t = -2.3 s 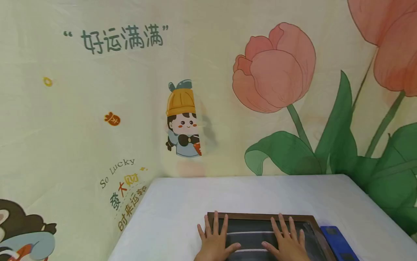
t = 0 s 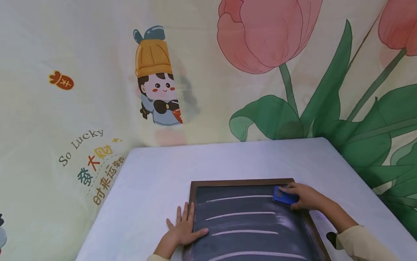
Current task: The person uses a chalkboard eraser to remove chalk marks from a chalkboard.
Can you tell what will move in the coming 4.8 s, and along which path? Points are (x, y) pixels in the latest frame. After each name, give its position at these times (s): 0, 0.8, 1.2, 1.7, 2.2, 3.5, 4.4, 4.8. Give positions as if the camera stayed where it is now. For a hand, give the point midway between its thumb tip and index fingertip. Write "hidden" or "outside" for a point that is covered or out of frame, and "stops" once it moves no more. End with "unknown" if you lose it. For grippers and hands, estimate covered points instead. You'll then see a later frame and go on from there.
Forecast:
blue chalkboard eraser: (288, 196) (279, 206) (254, 202) (222, 204) (205, 209) (280, 202) (283, 223) (283, 223)
left hand: (198, 216) (194, 222) stops
right hand: (283, 199) (276, 208) (251, 205) (216, 206) (197, 211) (273, 201) (278, 221) (276, 222)

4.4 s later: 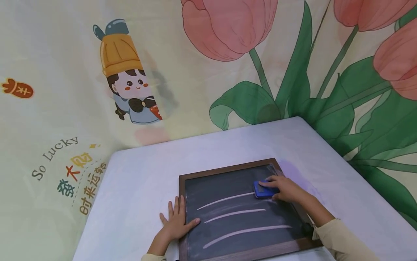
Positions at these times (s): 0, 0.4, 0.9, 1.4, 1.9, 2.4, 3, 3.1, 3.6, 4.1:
blue chalkboard eraser: (267, 189) (267, 190) (234, 197) (208, 204) (197, 207) (208, 204) (260, 196) (265, 195) (269, 193) (270, 197)
right hand: (264, 191) (262, 192) (229, 201) (203, 208) (192, 212) (204, 206) (256, 197) (261, 197) (266, 195) (268, 200)

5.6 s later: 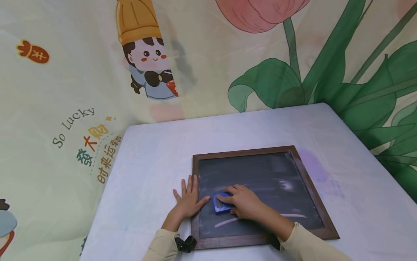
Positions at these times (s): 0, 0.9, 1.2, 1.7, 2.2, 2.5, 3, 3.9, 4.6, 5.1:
blue chalkboard eraser: (226, 202) (255, 193) (287, 186) (286, 190) (287, 191) (290, 199) (300, 222) (300, 227) (250, 225) (216, 232)
right hand: (223, 206) (251, 196) (284, 189) (285, 192) (285, 194) (288, 204) (295, 226) (294, 228) (242, 231) (207, 237)

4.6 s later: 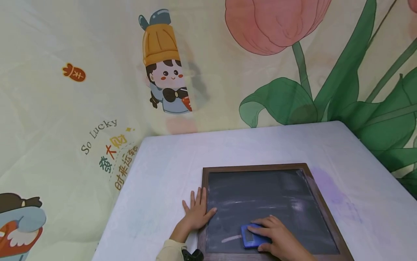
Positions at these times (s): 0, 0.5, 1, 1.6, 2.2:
blue chalkboard eraser: (258, 235) (224, 240) (220, 239) (263, 232) (309, 233)
right hand: (250, 240) (216, 244) (212, 245) (254, 237) (304, 238)

